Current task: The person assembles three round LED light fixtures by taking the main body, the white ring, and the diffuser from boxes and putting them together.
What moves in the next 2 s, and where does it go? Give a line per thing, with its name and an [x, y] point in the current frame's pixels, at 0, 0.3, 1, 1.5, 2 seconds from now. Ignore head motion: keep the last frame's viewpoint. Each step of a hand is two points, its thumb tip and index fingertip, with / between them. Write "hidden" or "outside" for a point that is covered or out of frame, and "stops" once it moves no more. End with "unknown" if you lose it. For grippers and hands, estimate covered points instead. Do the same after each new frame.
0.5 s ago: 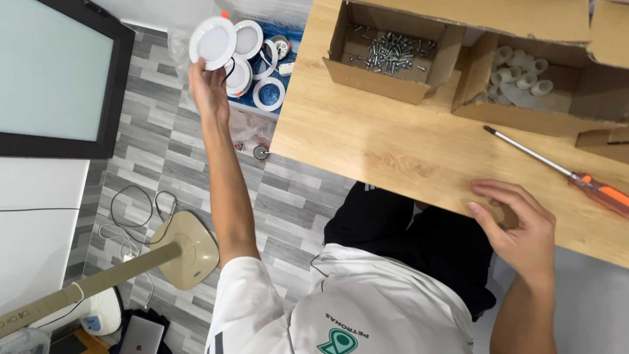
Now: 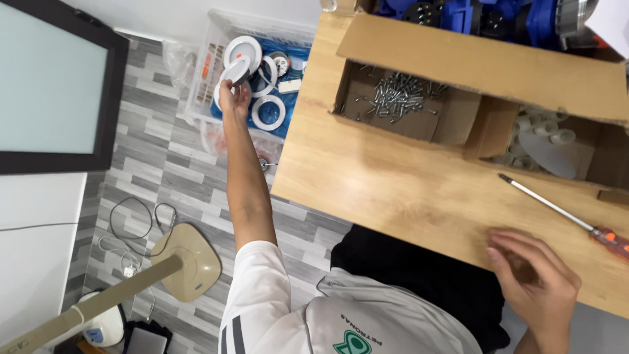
round white LED light fixture with orange clips: [237, 71] [245, 65] [239, 57] [259, 81] [259, 81]
left hand: [230, 80]/[230, 80] [241, 77]/[234, 75] [240, 68]/[231, 65] outside outside
right hand: [488, 246]/[492, 241] [491, 245]/[492, 245] [492, 247]/[490, 247] [490, 249]/[492, 248] [498, 260]/[501, 257]

